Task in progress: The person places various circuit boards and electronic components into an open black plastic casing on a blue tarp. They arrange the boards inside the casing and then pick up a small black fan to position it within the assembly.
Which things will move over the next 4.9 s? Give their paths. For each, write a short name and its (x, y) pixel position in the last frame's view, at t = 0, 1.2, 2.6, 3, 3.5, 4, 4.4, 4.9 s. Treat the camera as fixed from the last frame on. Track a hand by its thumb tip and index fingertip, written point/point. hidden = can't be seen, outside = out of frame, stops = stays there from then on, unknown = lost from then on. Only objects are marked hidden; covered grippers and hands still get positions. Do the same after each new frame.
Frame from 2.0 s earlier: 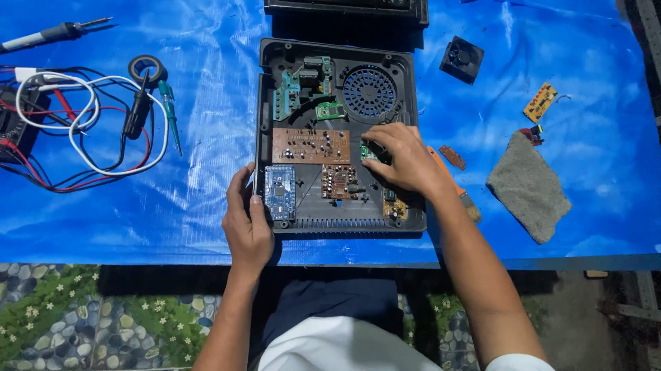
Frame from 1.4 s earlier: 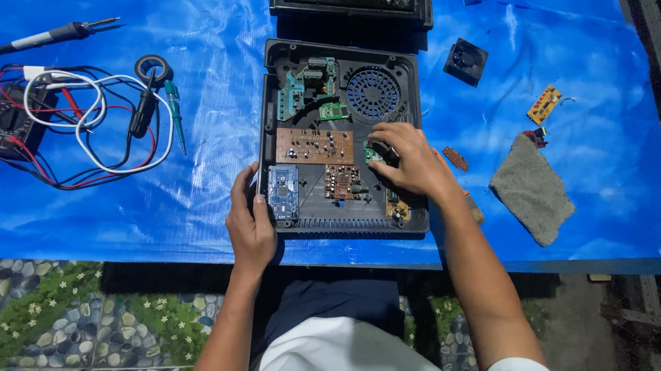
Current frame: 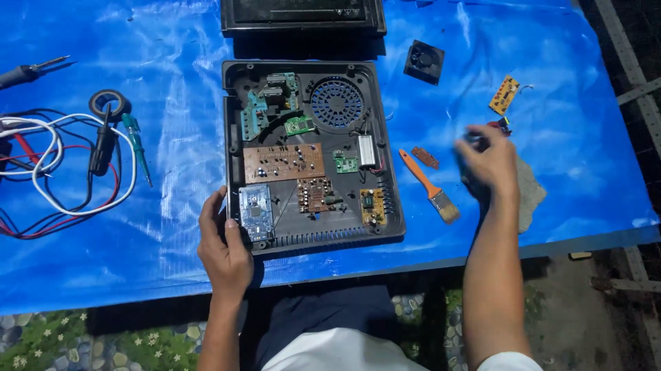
small narrow brown circuit board: (426, 158) (373, 129) (325, 142) (324, 142) (324, 141) (329, 145) (328, 141) (331, 136)
right hand: (458, 145)/(470, 133) (375, 139)/(376, 123) (341, 137)/(335, 127) (344, 140)/(337, 130) (339, 145)/(332, 134) (343, 140)/(336, 132) (339, 136)/(339, 132) (341, 131)/(343, 129)

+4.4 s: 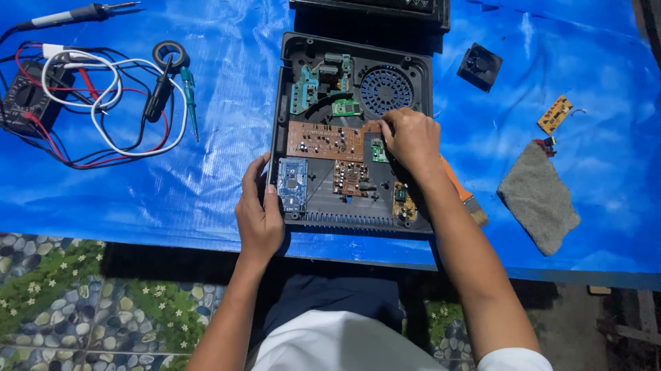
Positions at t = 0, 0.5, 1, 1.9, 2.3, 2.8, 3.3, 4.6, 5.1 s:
small narrow brown circuit board: (374, 127) (383, 121) (377, 206) (369, 219) (366, 220) (372, 216) (371, 215) (359, 215) (360, 216)
left hand: (268, 185)/(262, 156) (272, 186)/(265, 157) (272, 189)/(267, 160) (276, 195)/(270, 166) stops
right hand: (386, 124)/(386, 121) (394, 118)/(396, 117) (390, 202)/(391, 202) (419, 207)/(414, 200) (385, 221)/(381, 211) (390, 222)/(390, 218) (391, 224)/(388, 216) (378, 220)/(374, 216) (379, 219)/(374, 211)

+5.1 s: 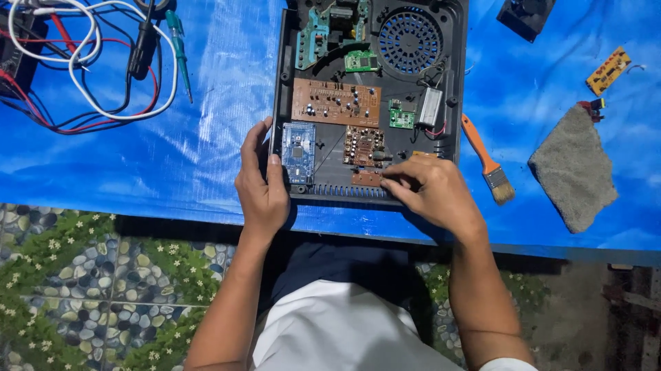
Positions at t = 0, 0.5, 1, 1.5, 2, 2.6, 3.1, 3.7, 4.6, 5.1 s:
small narrow brown circuit board: (369, 179) (368, 178) (369, 178) (383, 170) (383, 170) (383, 170) (383, 170) (383, 170) hidden hidden
small red circuit board: (593, 109) (593, 109) (593, 109) (593, 109) hidden hidden (570, 106) (574, 97) (329, 171) (326, 170)
long yellow circuit board: (608, 71) (608, 71) (608, 71) (608, 71) (628, 59) (609, 56) (568, 67) stops
left hand: (271, 156)/(263, 122) (271, 155)/(263, 121) (271, 153)/(264, 120) (281, 150)/(269, 111) (283, 146)/(269, 106) (284, 149)/(269, 110) (277, 153)/(263, 116) (282, 150)/(271, 112) (274, 147)/(263, 113) (273, 149)/(264, 114)
right hand: (390, 183)/(385, 173) (390, 183)/(385, 173) (397, 184)/(391, 173) (591, 115)/(607, 108) (598, 68)/(621, 84) (588, 80)/(601, 73) (555, 112)/(575, 96) (585, 86)/(581, 83) (331, 165)/(334, 154) (329, 167)/(329, 151)

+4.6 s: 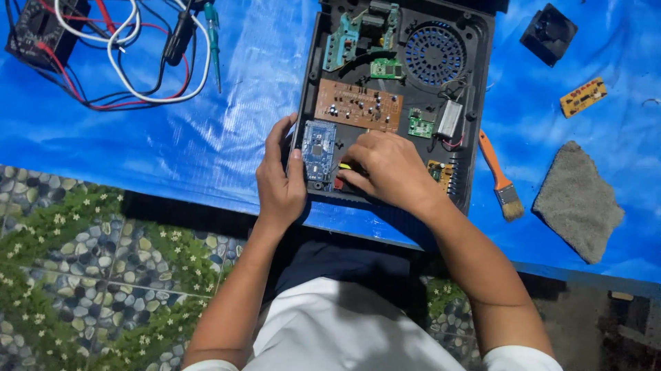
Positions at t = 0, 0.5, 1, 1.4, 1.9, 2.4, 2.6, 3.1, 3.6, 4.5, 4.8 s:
right hand: (347, 172)/(351, 162) (345, 174)/(346, 158) (350, 190)/(352, 166) (376, 182)/(373, 156) (358, 181)/(355, 168) (359, 179)/(356, 166) (358, 175)/(356, 166) (358, 174)/(356, 166) (357, 174)/(356, 165) (518, 81)/(532, 64) (529, 71)/(571, 38)

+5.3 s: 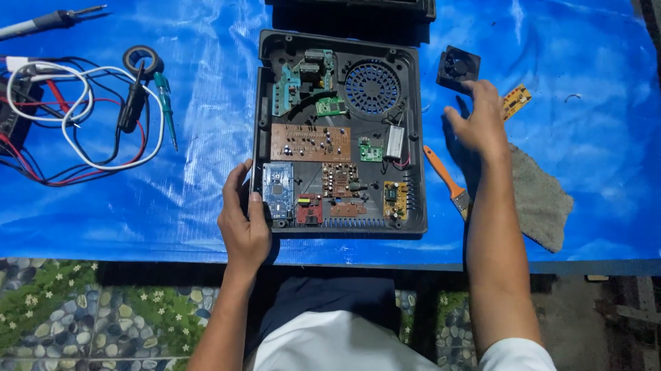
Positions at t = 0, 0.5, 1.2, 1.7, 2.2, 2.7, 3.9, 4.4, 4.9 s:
long yellow circuit board: (513, 102) (509, 103) (494, 115) (498, 112) (504, 108) (503, 112) (490, 121) stops
right hand: (446, 111)/(463, 85) (478, 131)/(492, 113) (478, 132)/(493, 131) (486, 130)/(499, 120) (500, 127)/(510, 119) (492, 131)/(502, 123) (389, 168)/(386, 143) (375, 161)/(374, 146) (380, 154)/(380, 137)

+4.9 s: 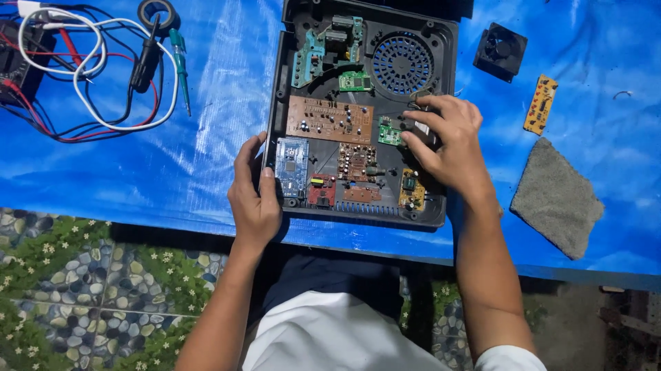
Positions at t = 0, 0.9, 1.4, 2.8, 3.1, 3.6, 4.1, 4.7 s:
right hand: (402, 134)/(404, 115) (361, 184)/(366, 159) (360, 204)/(356, 180) (415, 148)/(414, 141) (416, 186)/(416, 173) (411, 193)/(411, 173) (383, 193)/(384, 187) (377, 201)/(378, 195)

